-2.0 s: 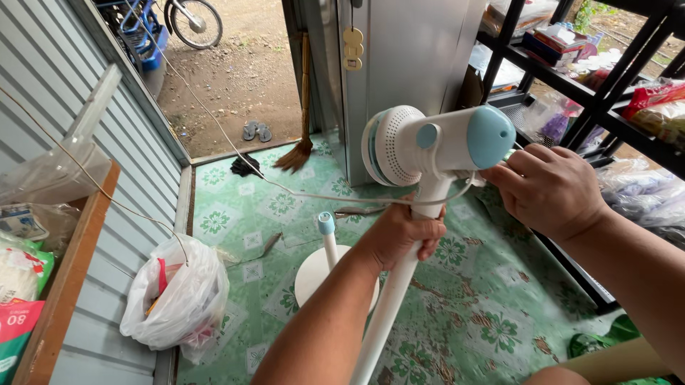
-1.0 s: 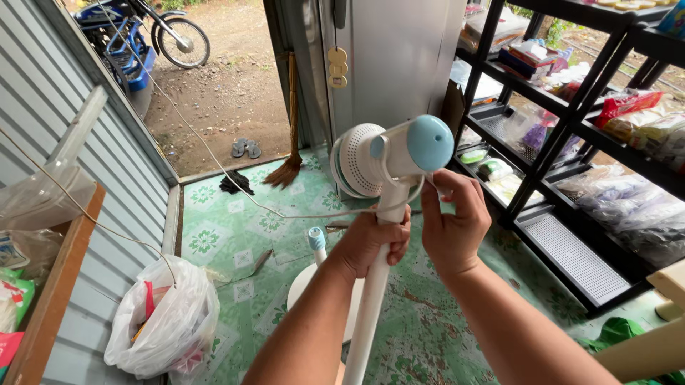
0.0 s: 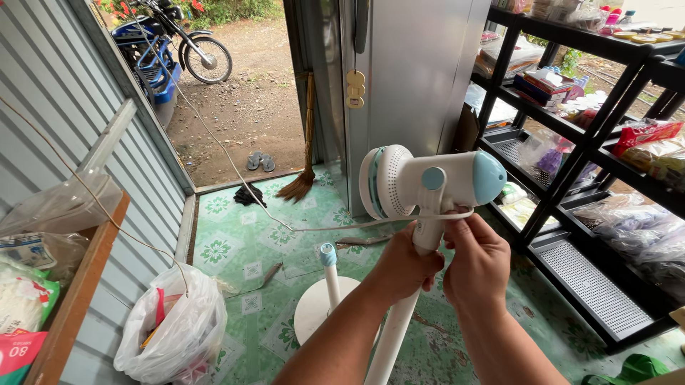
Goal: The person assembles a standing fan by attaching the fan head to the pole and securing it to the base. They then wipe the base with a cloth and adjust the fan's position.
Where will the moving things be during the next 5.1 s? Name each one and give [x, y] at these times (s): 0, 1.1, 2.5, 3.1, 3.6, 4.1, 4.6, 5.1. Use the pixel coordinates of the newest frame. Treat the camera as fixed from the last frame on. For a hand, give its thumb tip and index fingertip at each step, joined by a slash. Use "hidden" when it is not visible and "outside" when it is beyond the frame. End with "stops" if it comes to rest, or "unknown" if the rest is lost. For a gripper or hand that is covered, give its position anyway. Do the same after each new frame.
white and blue fan head with upper pole: [431, 203] [440, 186] [400, 186] [407, 176] [393, 174] [402, 176] [399, 177] [405, 179]
small off-white wiping cloth: [454, 212] [545, 168] [417, 135] [398, 112] [539, 143] [424, 197] [414, 199] [415, 200]
left hand: [442, 260]/[439, 241] [434, 237]/[431, 215] [401, 221]/[385, 205] [404, 222]/[391, 208] [391, 217]/[376, 202] [402, 223]/[386, 202] [399, 225]/[381, 197] [406, 221]/[393, 206]
right hand: [457, 217]/[446, 214] [565, 184]/[558, 177] [398, 215]/[448, 130] [433, 202]/[435, 92] [526, 163]/[540, 146] [428, 222]/[441, 187] [422, 219]/[425, 181] [418, 205]/[422, 185]

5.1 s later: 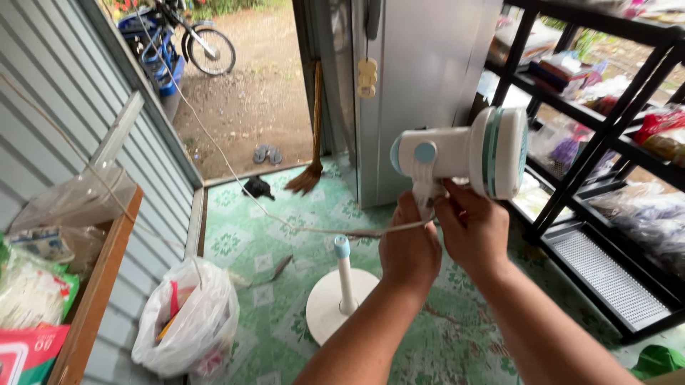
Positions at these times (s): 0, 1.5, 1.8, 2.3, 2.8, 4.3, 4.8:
white and blue fan head with upper pole: [428, 171] [452, 182] [469, 183] [443, 174] [408, 168] [395, 177] [405, 171]
small off-white wiping cloth: [439, 192] [468, 210] [493, 216] [470, 210] [430, 204] [453, 189] [440, 184]
left hand: [429, 215]/[415, 198] [446, 229]/[436, 205] [461, 235]/[449, 210] [437, 220]/[429, 210] [391, 191]/[402, 208] [397, 203]/[417, 208] [363, 202]/[411, 203]
right hand: [443, 197]/[446, 177] [489, 205]/[488, 199] [504, 200]/[506, 186] [479, 212]/[475, 195] [434, 221]/[426, 214] [427, 230]/[432, 188] [420, 213]/[424, 185]

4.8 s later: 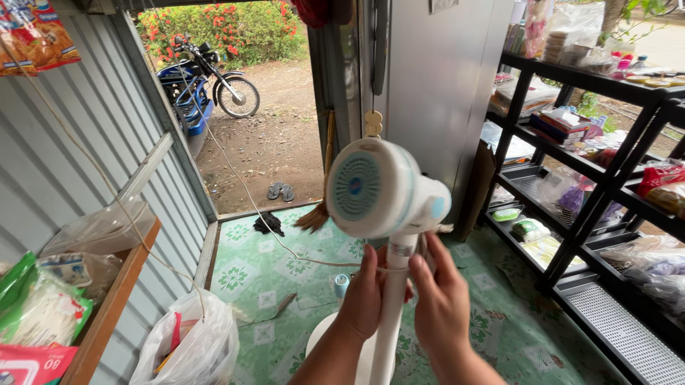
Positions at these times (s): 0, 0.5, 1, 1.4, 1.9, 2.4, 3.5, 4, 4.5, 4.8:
white and blue fan head with upper pole: [405, 219] [384, 226] [396, 190] [370, 185] [340, 216] [350, 274] [319, 277] [273, 268] [308, 284] [378, 283]
small off-white wiping cloth: [437, 233] [406, 304] [433, 299] [457, 295] [488, 289] [426, 295] hidden [516, 338] hidden hidden
left hand: [364, 247]/[410, 250] [351, 250]/[400, 255] [428, 248]/[415, 239] [409, 201]/[399, 201] [381, 212]/[377, 221] [395, 285]/[391, 287] [350, 295]/[354, 277] [324, 269]/[311, 258] [361, 279]/[352, 283] [415, 307]/[400, 284]
right hand: [416, 260]/[423, 234] [378, 355]/[392, 318] [382, 320]/[387, 291] [421, 300]/[435, 287] [475, 332]/[491, 297] [421, 384]/[434, 323] [416, 340]/[422, 302] [522, 369]/[526, 338] [425, 364]/[432, 317] [404, 318]/[424, 268]

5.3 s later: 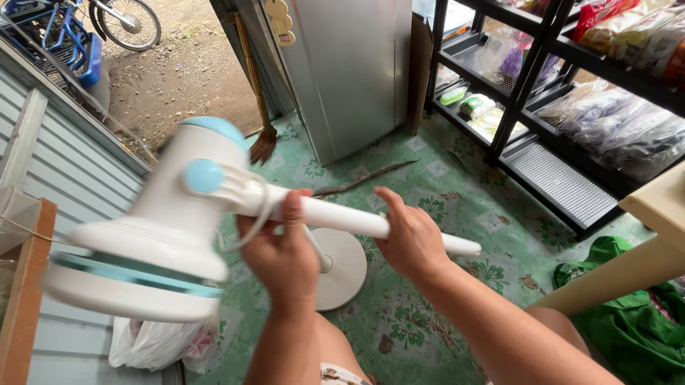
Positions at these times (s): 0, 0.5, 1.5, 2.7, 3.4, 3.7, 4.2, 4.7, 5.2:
white and blue fan head with upper pole: [241, 192] [121, 173] [111, 99] [204, 49] [245, 125] [233, 93] [238, 76] [249, 86] [229, 82]
small off-white wiping cloth: hidden hidden [314, 179] [327, 188] hidden hidden hidden hidden hidden
left hand: [291, 194]/[270, 185] [191, 172]/[156, 161] [154, 103]/[122, 98] [231, 47]/[227, 69] [256, 101]/[247, 100] [251, 90]/[242, 86] [257, 90]/[255, 95] [256, 97]/[256, 102] [249, 94]/[253, 102]
right hand: [377, 232]/[379, 187] [405, 255]/[406, 227] [297, 184]/[301, 172] [314, 193]/[318, 184] [297, 215]/[299, 192] [290, 220]/[297, 199] [291, 214]/[295, 197] stops

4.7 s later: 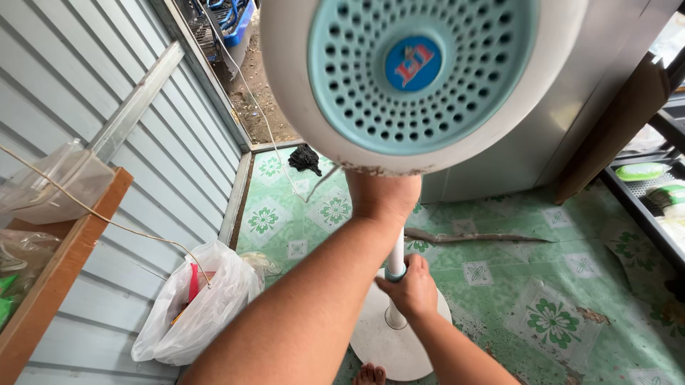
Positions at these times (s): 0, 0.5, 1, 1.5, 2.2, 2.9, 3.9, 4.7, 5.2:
white and blue fan head with upper pole: [407, 123] [380, 110] [371, 106] [395, 106] [405, 157] [394, 145] [429, 142] [456, 140] [456, 126]
left hand: [411, 142]/[408, 148] [404, 134]/[403, 147] [408, 124]/[404, 129] [438, 94]/[423, 127] [440, 164]/[424, 188] [426, 170]/[418, 187] [455, 183]/[447, 202] [476, 197]/[465, 209] [475, 262]/[413, 217]
right hand: [377, 279]/[406, 261] [382, 281]/[405, 263] [394, 287]/[394, 263] [386, 283]/[399, 254] [389, 284]/[391, 266] [400, 290]/[396, 250] [410, 296]/[412, 260] [407, 306]/[427, 273] [499, 307]/[495, 283]

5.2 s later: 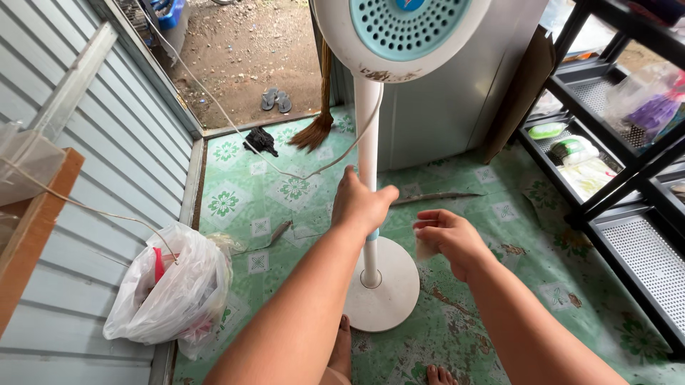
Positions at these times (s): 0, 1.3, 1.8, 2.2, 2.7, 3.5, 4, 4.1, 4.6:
white and blue fan head with upper pole: [370, 86] [239, 86] [229, 55] [262, 60] [279, 60] [281, 111] [268, 100] [266, 98] [229, 68]
round white fan base with short pole: [370, 279] [340, 233] [321, 198] [311, 197] [307, 181] [298, 168] [298, 168] [298, 168] [292, 146]
small off-white wiping cloth: [426, 248] [363, 185] [323, 158] [307, 152] [302, 146] [296, 137] [315, 182] [314, 182] [282, 116]
left hand: [393, 191]/[347, 165] [326, 154]/[326, 161] [302, 131]/[303, 137] [293, 116]/[294, 121] [292, 97]/[292, 104] [283, 86]/[283, 97] [278, 89]/[278, 99] [276, 92]/[275, 101] [259, 71]/[262, 84]
right hand: [420, 230]/[419, 215] [363, 180]/[357, 177] [326, 156]/[321, 152] [318, 143]/[308, 146] [324, 161]/[311, 166] [310, 124]/[295, 128] [320, 172]/[313, 180] [320, 169]/[312, 178] [296, 120]/[286, 117]

